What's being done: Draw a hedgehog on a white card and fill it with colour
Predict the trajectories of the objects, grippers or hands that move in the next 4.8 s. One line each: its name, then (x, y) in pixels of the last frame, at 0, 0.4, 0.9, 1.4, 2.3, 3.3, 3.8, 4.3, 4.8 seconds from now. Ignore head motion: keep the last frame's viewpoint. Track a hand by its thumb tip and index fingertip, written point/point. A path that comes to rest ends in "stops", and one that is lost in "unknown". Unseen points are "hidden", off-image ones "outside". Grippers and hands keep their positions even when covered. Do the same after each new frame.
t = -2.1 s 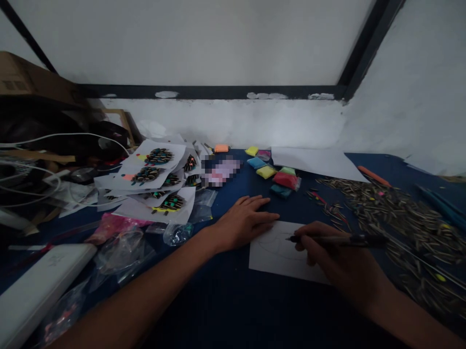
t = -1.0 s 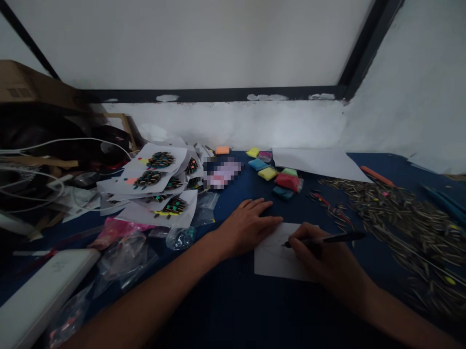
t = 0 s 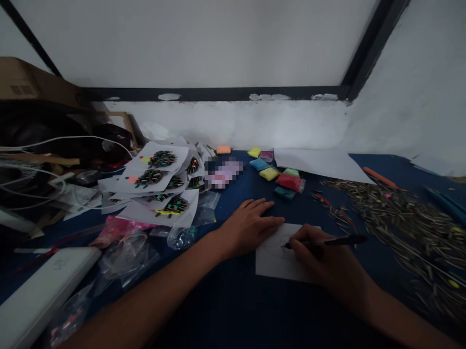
black pen: (326, 242) (326, 242) (326, 242) (326, 242) (358, 223) (347, 228) (356, 237) (353, 236) (351, 236)
right hand: (292, 240)/(293, 251) (292, 239)/(293, 251) (291, 239)/(293, 251) (292, 240)/(293, 251) (313, 222)/(318, 234) (322, 230)/(328, 250) (322, 237)/(335, 259) stops

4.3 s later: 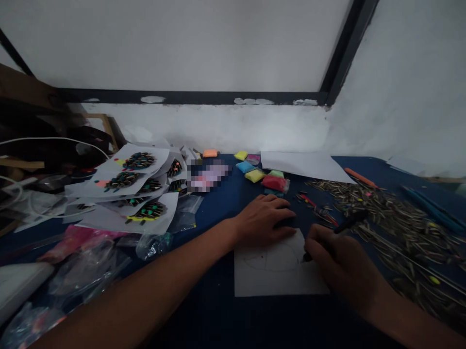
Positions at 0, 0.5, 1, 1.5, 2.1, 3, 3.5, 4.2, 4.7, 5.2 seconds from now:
black pen: (335, 234) (333, 234) (332, 234) (333, 234) (331, 260) (328, 258) stops
right hand: (306, 239)/(317, 260) (306, 239)/(316, 259) (305, 241)/(315, 259) (305, 241)/(315, 260) (288, 257)/(293, 277) (286, 256)/(290, 274) (286, 256)/(292, 276) (287, 257)/(292, 279) (287, 256)/(292, 276) (288, 257)/(293, 279)

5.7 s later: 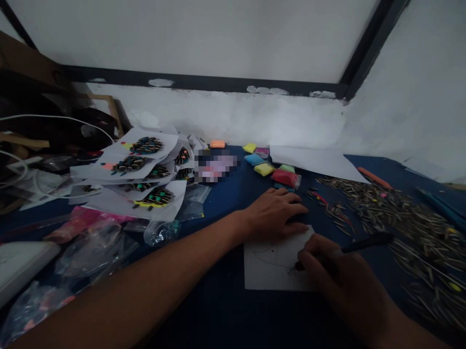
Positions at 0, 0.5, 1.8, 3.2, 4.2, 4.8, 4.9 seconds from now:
black pen: (344, 251) (353, 251) (357, 250) (354, 246) (352, 240) (373, 241) (384, 240)
right hand: (301, 250)/(308, 274) (306, 249)/(310, 267) (312, 248)/(313, 266) (314, 248)/(316, 270) (312, 245)/(318, 265) (323, 239)/(327, 261) (328, 236)/(330, 259)

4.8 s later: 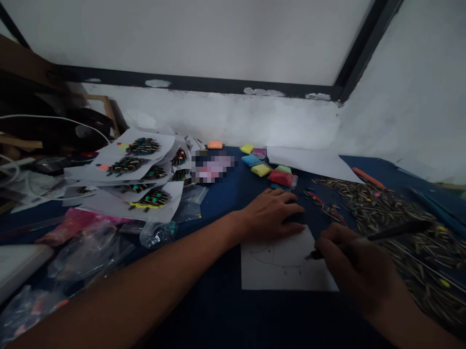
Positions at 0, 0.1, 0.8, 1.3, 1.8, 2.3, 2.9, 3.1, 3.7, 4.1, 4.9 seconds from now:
black pen: (366, 239) (376, 238) (359, 233) (376, 227) (346, 253) (335, 255) (336, 255) (334, 253) (343, 253) (348, 250) (336, 215)
left hand: (303, 228)/(305, 212) (303, 228)/(305, 212) (304, 202)/(306, 199) (296, 183)/(298, 192) (293, 182)/(296, 187) (286, 170)/(288, 178) (277, 183)/(280, 186) (268, 193)/(274, 195) (308, 172)/(305, 182) (261, 205)/(268, 203) (267, 214)/(267, 214)
right hand: (318, 239)/(322, 260) (323, 236)/(325, 258) (320, 230)/(330, 261) (328, 215)/(312, 216) (322, 228)/(300, 211) (318, 243)/(296, 216) (319, 238)/(297, 217) (322, 237)/(301, 217) (330, 233)/(302, 218) (321, 227)/(302, 219) (301, 210)/(305, 226)

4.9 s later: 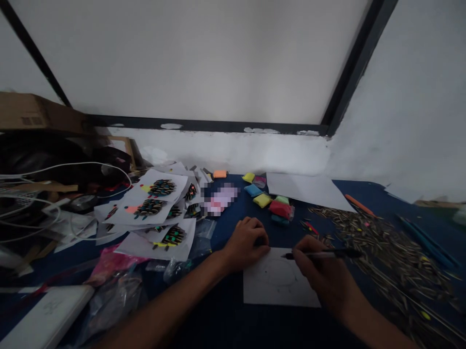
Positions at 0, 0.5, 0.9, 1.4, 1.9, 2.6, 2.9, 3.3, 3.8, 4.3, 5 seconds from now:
black pen: (322, 255) (310, 270) (305, 269) (304, 268) (304, 270) (307, 269) stops
right hand: (294, 249)/(298, 263) (285, 260)/(290, 277) (281, 260)/(283, 274) (279, 261)/(282, 275) (280, 262)/(284, 276) (282, 259)/(284, 273) stops

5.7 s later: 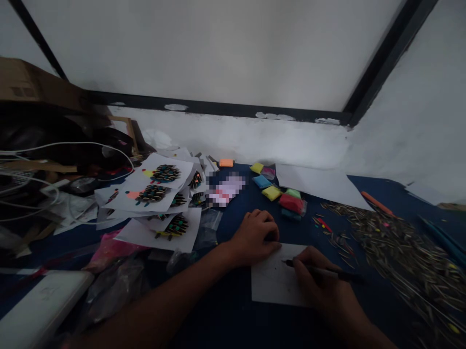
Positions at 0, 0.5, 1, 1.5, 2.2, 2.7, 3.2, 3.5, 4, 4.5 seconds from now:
black pen: (325, 271) (328, 270) (327, 269) (327, 270) (331, 269) (334, 268) (331, 268) (330, 268) (330, 268) (336, 267)

